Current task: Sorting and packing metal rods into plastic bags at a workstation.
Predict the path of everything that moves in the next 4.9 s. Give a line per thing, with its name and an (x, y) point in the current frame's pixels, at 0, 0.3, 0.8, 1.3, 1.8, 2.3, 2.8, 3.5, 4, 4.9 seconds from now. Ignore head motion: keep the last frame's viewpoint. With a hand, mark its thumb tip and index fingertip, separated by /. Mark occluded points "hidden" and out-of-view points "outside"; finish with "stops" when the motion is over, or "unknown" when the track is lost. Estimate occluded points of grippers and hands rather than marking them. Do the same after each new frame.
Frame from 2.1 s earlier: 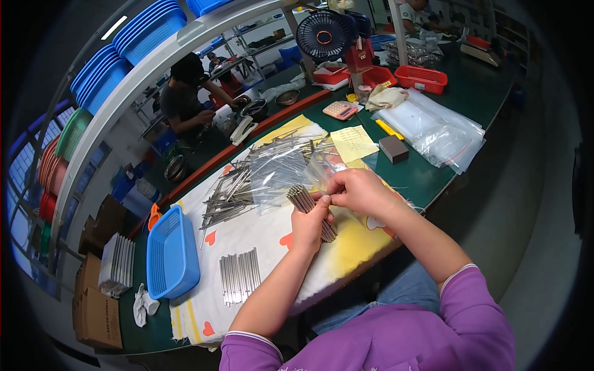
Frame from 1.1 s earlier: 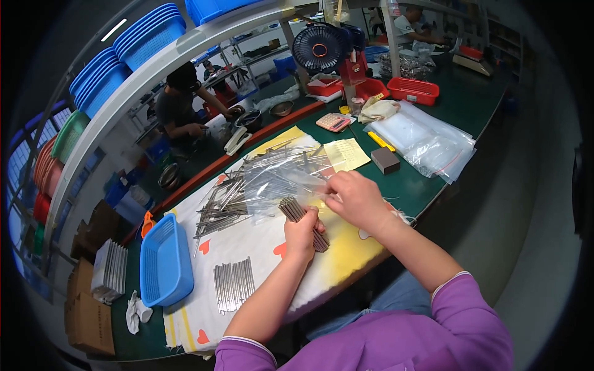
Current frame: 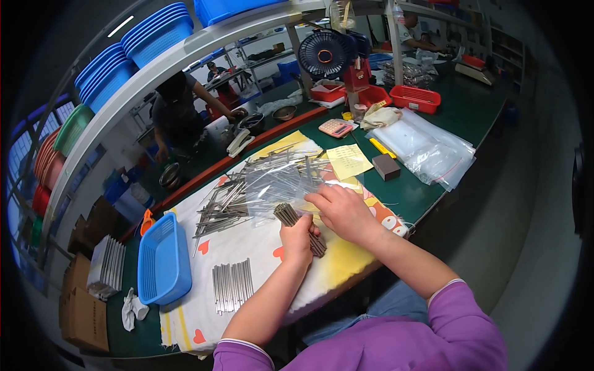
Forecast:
bundle of metal rods: (300, 230) (301, 231) (297, 231) (297, 231) (310, 231) (289, 227) (295, 228) (321, 203) (326, 206) (338, 207)
clear plastic bag: (277, 189) (277, 189) (277, 189) (277, 189) (277, 189) (274, 187) (367, 160) (371, 174) (371, 174) (360, 161)
clear plastic bag: (323, 182) (331, 184) (333, 188) (330, 196) (343, 170) (339, 175) stops
left hand: (309, 213)/(304, 214) (309, 212)/(302, 209) (302, 212)/(299, 215) (299, 209)/(298, 214) (317, 209)/(314, 210) (290, 203)/(291, 205) (299, 205)/(296, 208) (329, 208)/(325, 199) (331, 211)/(325, 204) (338, 211)/(336, 207)
right hand: (322, 211)/(309, 199) (320, 216)/(310, 210) (352, 217)/(335, 201) (365, 213)/(354, 191) (377, 163)/(365, 144) (292, 205)/(283, 198) (404, 148)/(399, 145) (407, 205)/(409, 197) (390, 212)/(388, 197) (350, 177)/(347, 141)

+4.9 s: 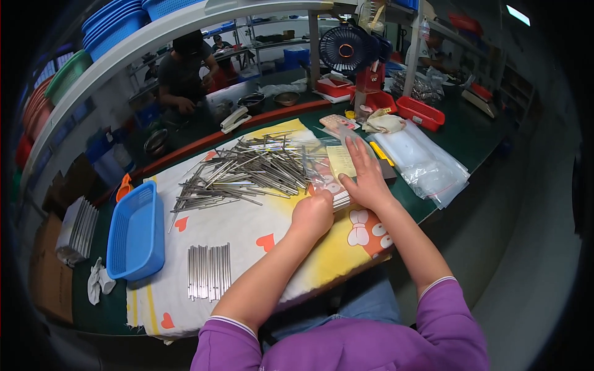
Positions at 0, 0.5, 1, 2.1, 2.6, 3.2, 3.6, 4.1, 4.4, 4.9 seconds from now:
clear plastic bag: (357, 161) (353, 163) (352, 158) (369, 146) (421, 179) (383, 253) (387, 245) (391, 241) (392, 240) (383, 251)
left hand: (324, 208)/(323, 203) (323, 211)/(321, 205) (324, 212)/(322, 205) (320, 213)/(318, 207) (322, 205)/(317, 200) (321, 204)/(316, 199) (330, 216)/(326, 212) (318, 208)/(314, 202) stops
right hand: (343, 176)/(347, 139) (368, 196)/(368, 176) (367, 184)/(357, 171) (359, 173)/(364, 136) (432, 203)/(409, 157) (379, 281)/(370, 259) (361, 252)/(353, 229) (359, 240)/(350, 220) (351, 240)/(341, 215) (348, 275)/(331, 244)

